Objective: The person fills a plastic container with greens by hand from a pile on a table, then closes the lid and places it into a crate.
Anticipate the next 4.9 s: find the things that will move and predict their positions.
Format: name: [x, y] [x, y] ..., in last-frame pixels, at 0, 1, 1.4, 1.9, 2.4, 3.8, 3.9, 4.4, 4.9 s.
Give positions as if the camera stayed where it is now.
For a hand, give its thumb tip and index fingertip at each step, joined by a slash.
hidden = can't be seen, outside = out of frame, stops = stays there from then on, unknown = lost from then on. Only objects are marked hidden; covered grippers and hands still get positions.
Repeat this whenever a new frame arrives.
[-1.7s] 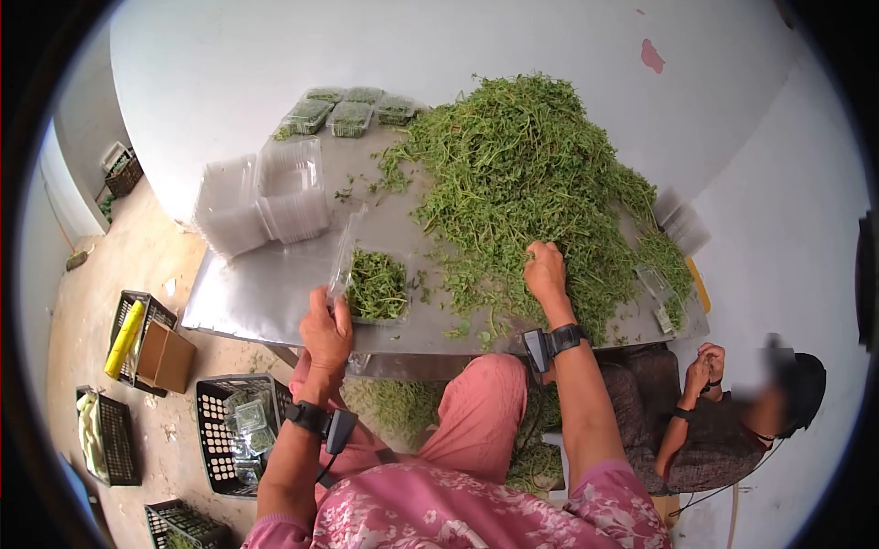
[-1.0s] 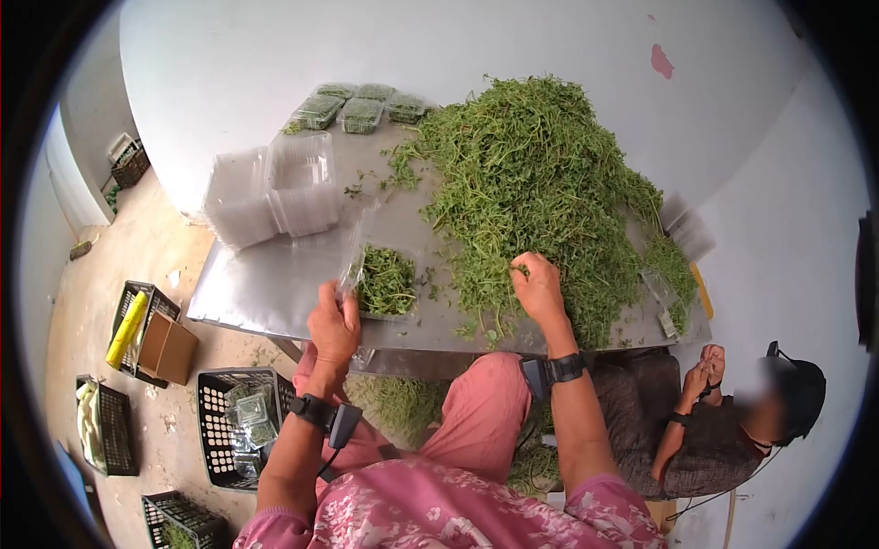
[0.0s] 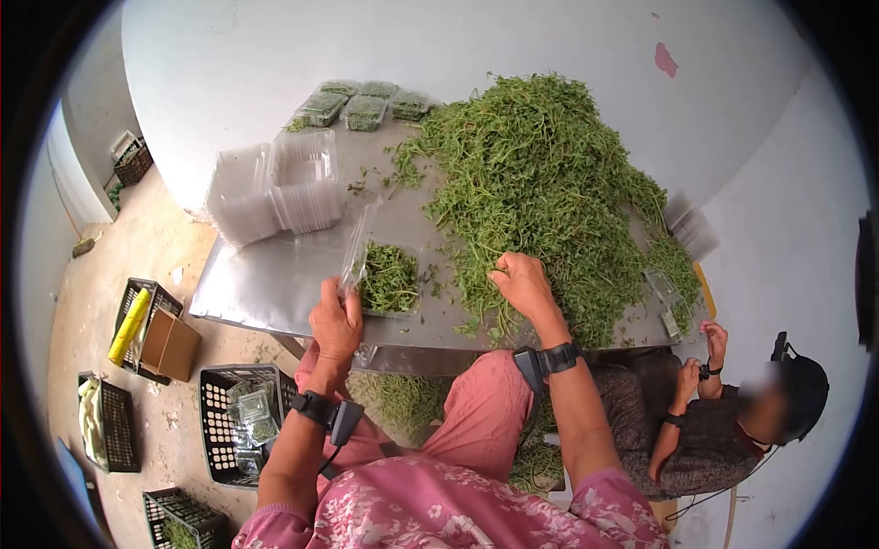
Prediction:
small handful of green sprigs: [497, 268] [523, 256] [518, 267] [502, 272] [422, 261] [383, 268] [387, 269] hidden hidden
right hand: [497, 270]/[505, 265] [516, 264]/[524, 253] [510, 272]/[516, 256] [492, 275]/[494, 263] [416, 266]/[424, 254] [386, 280]/[386, 266] [390, 276]/[389, 263] [403, 240]/[387, 234] [416, 245]/[416, 248]

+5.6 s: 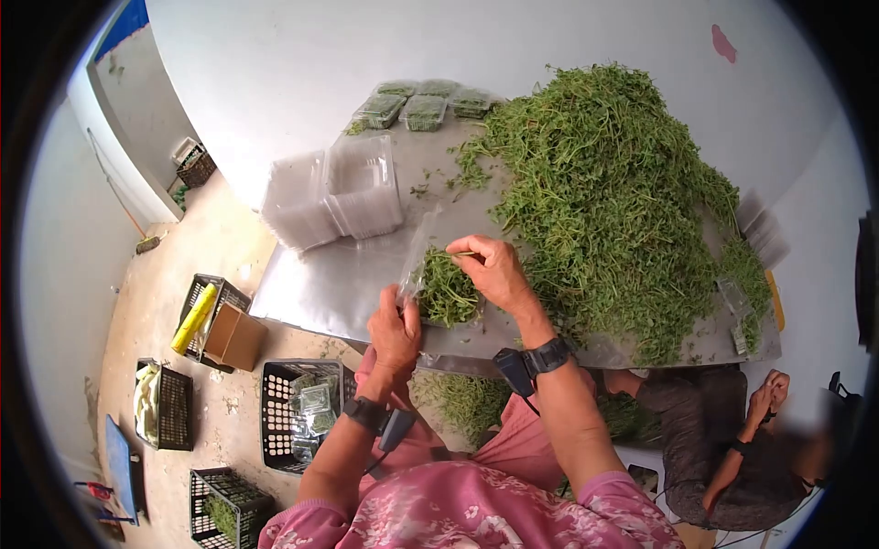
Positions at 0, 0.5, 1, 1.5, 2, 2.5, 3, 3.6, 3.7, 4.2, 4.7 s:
right hand: [456, 258]/[453, 249] [455, 262]/[447, 261] [450, 258]/[442, 258] [447, 263]/[445, 254] [460, 268]/[459, 258] [445, 292]/[442, 286] [445, 263]/[444, 255] [463, 261]/[461, 260] [461, 267]/[460, 266] [482, 285]/[487, 276] [484, 287]/[484, 287]

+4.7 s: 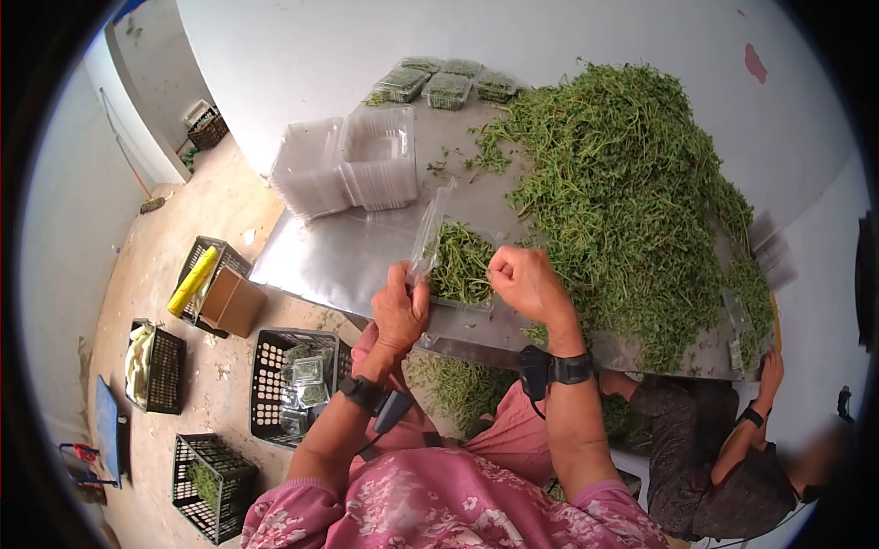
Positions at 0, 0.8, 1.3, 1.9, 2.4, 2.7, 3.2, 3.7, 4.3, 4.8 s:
right hand: [497, 272]/[497, 272] [466, 263]/[466, 254] [471, 255]/[468, 248] [445, 278]/[437, 273] [456, 294]/[452, 280] [454, 291]/[450, 283] [455, 278]/[456, 272] [457, 275]/[456, 265] [459, 272]/[460, 252] [457, 269]/[460, 252]

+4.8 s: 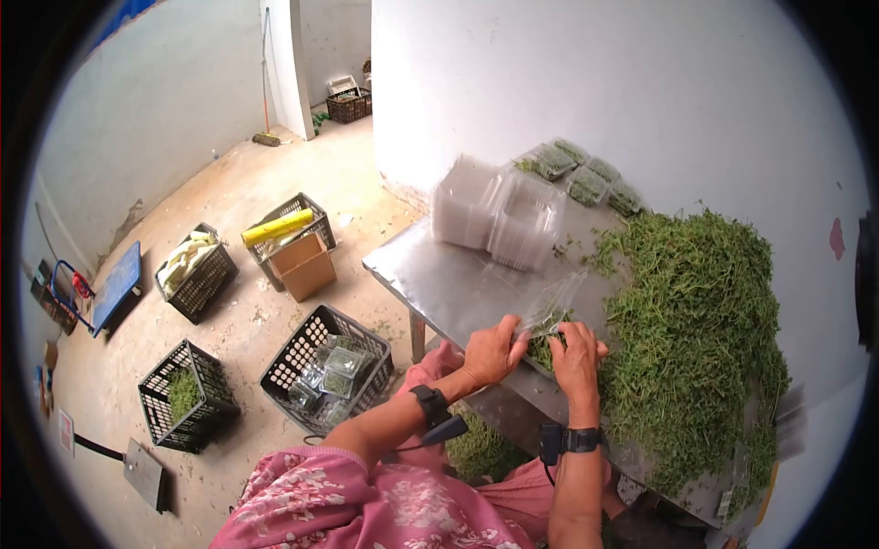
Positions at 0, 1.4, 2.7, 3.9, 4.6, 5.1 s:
left hand: [524, 338]/[516, 321] [530, 338]/[518, 322] [532, 339]/[521, 322] [538, 355]/[533, 319] [541, 367]/[540, 337] [541, 373]/[543, 346]
right hand: [552, 341]/[561, 328] [547, 339]/[554, 320] [541, 347]/[539, 339] [596, 330]/[604, 325] [584, 332]/[588, 339] [573, 334]/[579, 337]

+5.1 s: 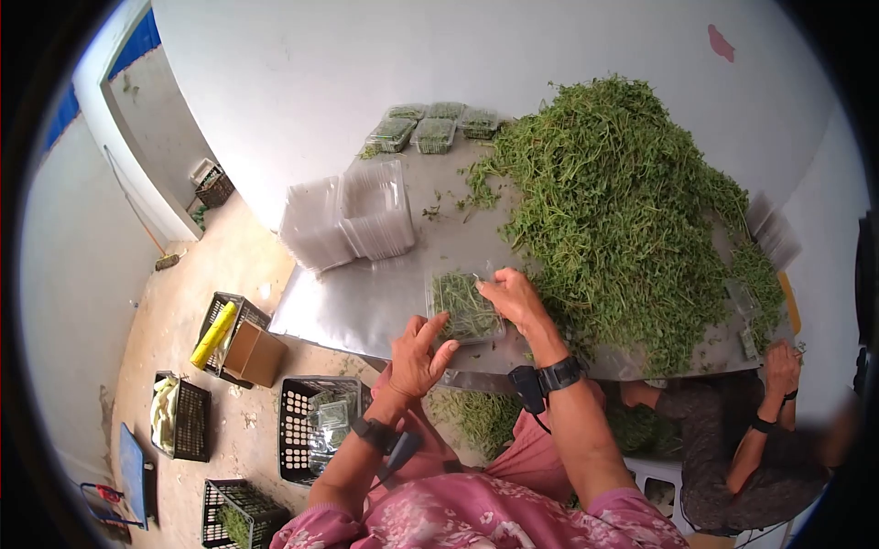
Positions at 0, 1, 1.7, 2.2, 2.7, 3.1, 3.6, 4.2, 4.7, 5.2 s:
clear plastic clamshell container of greens: [464, 306] [468, 341] [466, 344] [450, 324] [453, 326] [452, 327] [457, 337] [455, 339] [470, 317] [469, 318]
left hand: [458, 344]/[446, 316] [455, 288]/[452, 304] [451, 292]/[450, 303] [418, 279]/[418, 291] [417, 287]/[415, 294] [417, 291]/[413, 298] [419, 298]/[422, 313] [420, 300]/[417, 315] [426, 296]/[427, 302] [423, 301]/[422, 300]
right hand: [478, 284]/[490, 281] [468, 312]/[471, 300] [468, 309]/[468, 302] [485, 286]/[491, 297] [484, 289]/[490, 293] [482, 288]/[491, 293] [484, 293]/[496, 307] [479, 296]/[498, 301] [496, 271]/[505, 276] [499, 279]/[502, 279]

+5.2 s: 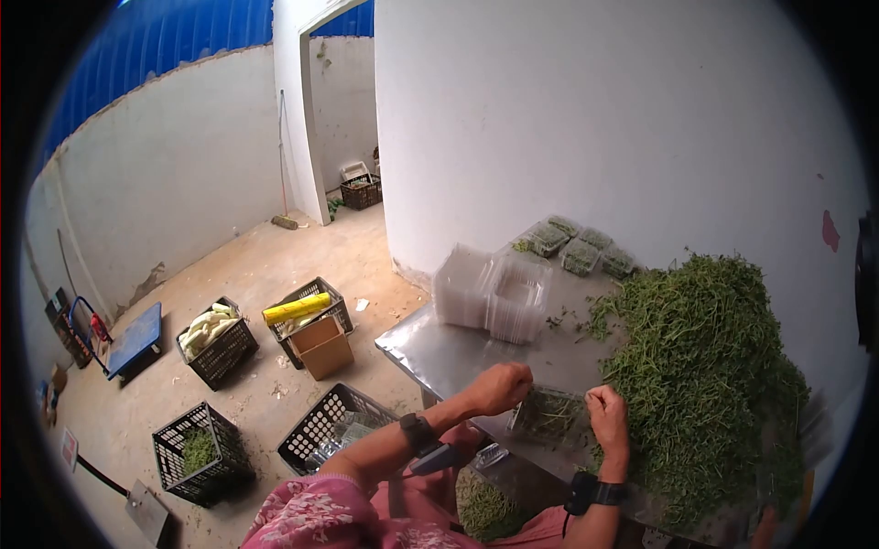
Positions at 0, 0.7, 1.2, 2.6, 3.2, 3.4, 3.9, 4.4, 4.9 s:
clear plastic clamshell container of greens: [552, 416] [550, 413] [548, 414] [490, 403] [454, 412] [438, 412] [346, 413] [328, 508] [323, 476]
left hand: [526, 387]/[525, 385] [527, 385]/[523, 383] [524, 383]/[519, 385] [478, 410]/[480, 381] [449, 409]/[445, 389] [434, 413]/[429, 389] [339, 409]/[342, 408] [321, 497]/[327, 500] [314, 477]/[314, 484]
right hand: [589, 397]/[590, 398] [590, 392]/[592, 398] [589, 389]/[591, 395] [539, 400]/[536, 398] [496, 420]/[493, 413] [479, 431]/[477, 422] [505, 417]/[504, 413] stops

